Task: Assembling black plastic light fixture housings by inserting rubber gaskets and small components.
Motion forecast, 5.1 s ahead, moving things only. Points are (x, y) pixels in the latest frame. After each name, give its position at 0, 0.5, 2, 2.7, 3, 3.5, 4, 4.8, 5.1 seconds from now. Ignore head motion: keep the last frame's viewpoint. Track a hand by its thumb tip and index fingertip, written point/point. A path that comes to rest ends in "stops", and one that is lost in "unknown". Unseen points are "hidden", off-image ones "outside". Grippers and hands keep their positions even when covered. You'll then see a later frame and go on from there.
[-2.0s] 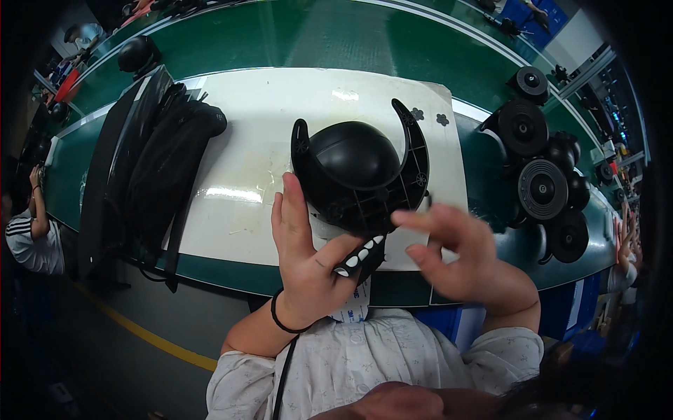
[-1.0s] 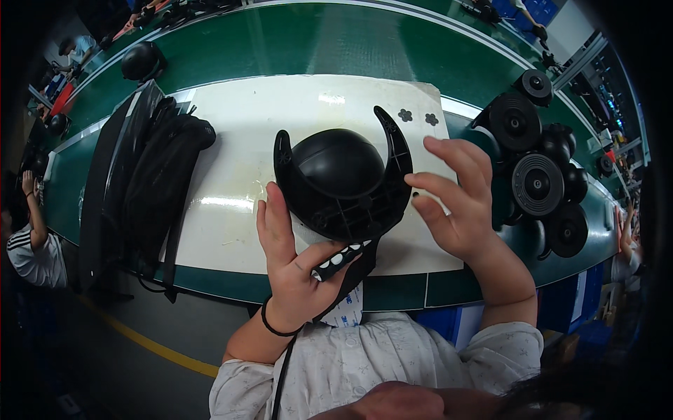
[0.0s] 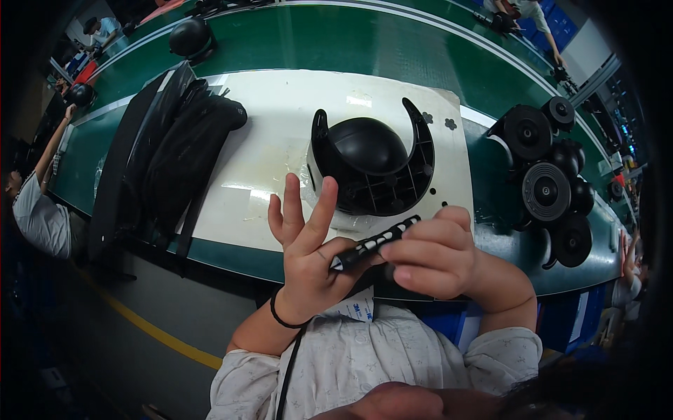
black round housing with crescent base: (370, 164) (370, 164) (370, 164) (370, 164) (370, 164) (370, 164) (387, 115) (473, 61) (473, 61)
black round housing with crescent base: (191, 39) (191, 39) (191, 39) (191, 39) (191, 39) (191, 39) (191, 39) (191, 39) (314, 23)
black sheet of adhesive rubber pads: (370, 250) (358, 249) (367, 247) (365, 251) (360, 253) (358, 254) (345, 251) (292, 235) (294, 243)
left hand: (375, 250)/(351, 249) (372, 248)/(346, 247) (378, 243)/(354, 240) (372, 245)/(348, 241) (368, 244)/(345, 242) (367, 246)/(346, 241) (342, 255)/(321, 249) (291, 238)/(276, 224) (294, 253)/(282, 220)
right hand: (395, 268)/(395, 271) (390, 259)/(402, 228) (343, 130)/(334, 58) (427, 111)/(425, 106) (431, 115)/(432, 120) (432, 140)/(429, 127) (442, 63)/(429, 66) (286, 68)/(294, 48) (334, 24)/(341, 28)

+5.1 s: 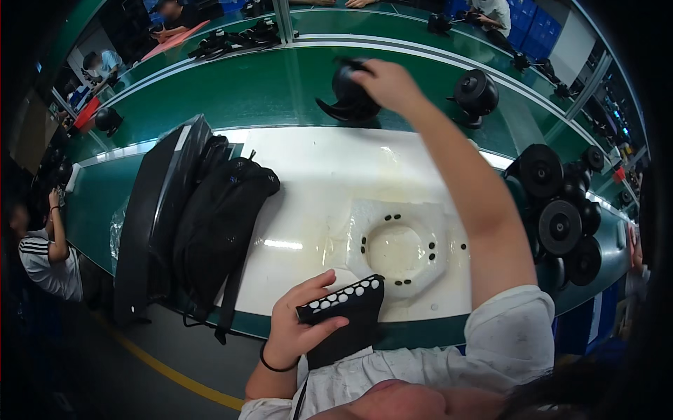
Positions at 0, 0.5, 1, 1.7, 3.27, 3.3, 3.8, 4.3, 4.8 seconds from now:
black round housing with crescent base: (353, 91) (419, 255) (412, 251) stops
black sheet of adhesive rubber pads: (344, 312) (381, 329) (391, 331) (386, 339) (406, 316) (408, 315) (420, 309) (419, 310) (414, 314)
left hand: (343, 320)/(330, 292) (379, 334)/(370, 325) (394, 329)/(386, 325) (399, 328)/(392, 325) (406, 318)/(392, 306) (407, 316)/(394, 304) (420, 309)/(411, 303) (414, 303)/(418, 289) (410, 304)/(415, 288)
right hand: (356, 77)/(361, 79) (448, 203)/(435, 202) (426, 327)/(428, 322) (410, 360)/(430, 386) (458, 266)/(456, 191) (457, 266)/(451, 193) (455, 292)/(443, 290) (460, 281)/(486, 247) (463, 284)/(469, 277)

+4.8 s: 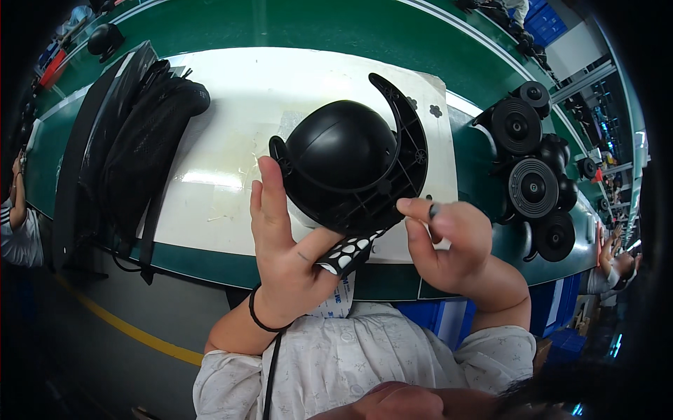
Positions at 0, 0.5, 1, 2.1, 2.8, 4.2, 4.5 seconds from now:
black sheet of adhesive rubber pads: (349, 255) (347, 254) (343, 251) (332, 269) (338, 267) (334, 250) (334, 249)
left hand: (345, 242)/(351, 221) (344, 240)/(343, 230) (345, 242)/(337, 231) (327, 272)/(311, 263) (336, 270)/(320, 267) (339, 239)/(331, 228) (339, 239)/(334, 227)
right hand: (414, 225)/(420, 209) (426, 166)/(428, 152) (413, 211)/(430, 165) (388, 268)/(400, 231) (385, 265)/(411, 262) (369, 224)/(374, 111) (345, 192)/(332, 65)

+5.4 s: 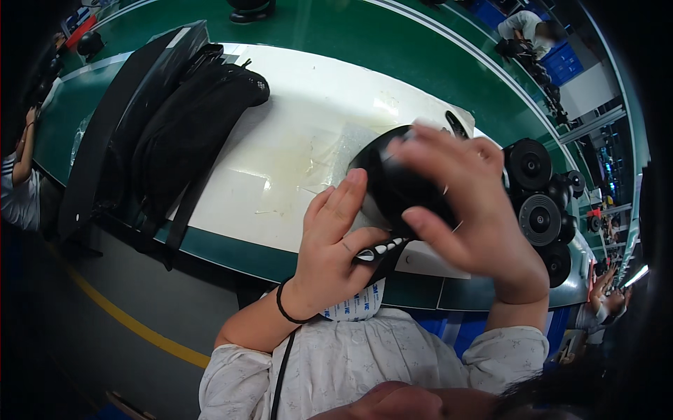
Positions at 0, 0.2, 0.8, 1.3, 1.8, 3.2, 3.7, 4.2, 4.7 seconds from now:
black round housing with crescent base: (400, 181) (400, 181) (400, 181) (410, 170) (459, 60) (561, 132) stops
black round housing with crescent base: (250, 8) (250, 8) (250, 8) (250, 8) (250, 8) (418, 185) (409, 180) stops
black sheet of adhesive rubber pads: (382, 255) (384, 257) (375, 258) (375, 252) (272, 229) (357, 291) (385, 274) stops
left hand: (374, 246)/(382, 235) (382, 247)/(385, 236) (377, 247)/(373, 239) (368, 249)/(363, 237) (267, 225)/(254, 208) (344, 296)/(342, 269) (374, 277)/(372, 249) (382, 273)/(383, 264) (382, 279)/(375, 274)
right hand: (426, 199)/(416, 148) (478, 132)/(476, 123) (463, 151)/(460, 133) (465, 106)/(444, 114) (432, 79)/(436, 80) (458, 162)/(446, 156) (412, 283)/(426, 253) (420, 271)/(430, 257) (417, 290)/(424, 288)

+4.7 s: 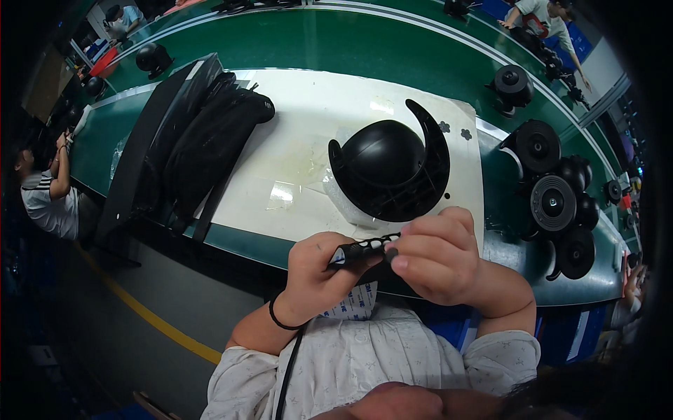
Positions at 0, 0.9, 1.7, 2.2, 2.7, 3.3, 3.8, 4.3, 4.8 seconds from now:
black sheet of adhesive rubber pads: (364, 253) (363, 245) (386, 243) (402, 240) (399, 239) (391, 245) (387, 244) (390, 247) (378, 247)
left hand: (371, 261)/(362, 256) (363, 241)/(359, 227) (383, 239)/(381, 228) (384, 235)/(398, 224) (393, 238)/(382, 232) (392, 239)/(378, 237) (383, 235)/(391, 225) (382, 256)/(366, 244) (376, 256)/(371, 241)
right hand: (396, 266)/(392, 259) (431, 193)/(443, 131) (460, 205)/(483, 156) (446, 217)/(450, 190) (454, 168)/(454, 167) (457, 164)/(455, 165) (411, 248)/(408, 227) (418, 261)/(435, 222) (416, 268)/(414, 268)

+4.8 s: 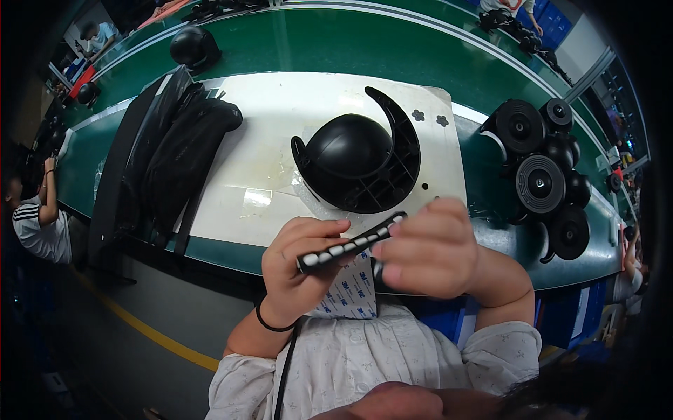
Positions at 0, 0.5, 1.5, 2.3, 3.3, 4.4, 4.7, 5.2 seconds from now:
black round housing with crescent base: (357, 160) (357, 160) (357, 160) (357, 160) (355, 157) (449, 38) (416, 28) (416, 28)
black round housing with crescent base: (195, 48) (195, 48) (195, 48) (195, 48) (195, 48) (195, 48) (195, 48) (320, 0)
black sheet of adhesive rubber pads: (351, 247) (346, 247) (355, 238) (358, 237) (351, 241) (301, 238) (291, 236) (295, 235)
left hand: (350, 256)/(342, 242) (343, 254)/(340, 242) (356, 232)/(357, 219) (364, 230)/(356, 218) (357, 232)/(349, 223) (295, 240)/(281, 226) (289, 236)/(276, 221) (290, 236)/(276, 221)
right hand: (391, 267)/(385, 269) (399, 252)/(421, 249) (343, 165)/(322, 86) (407, 122)/(406, 104) (399, 93)/(380, 100) (438, 52)/(436, 43) (386, 72)/(389, 67) (356, 61)/(364, 50)

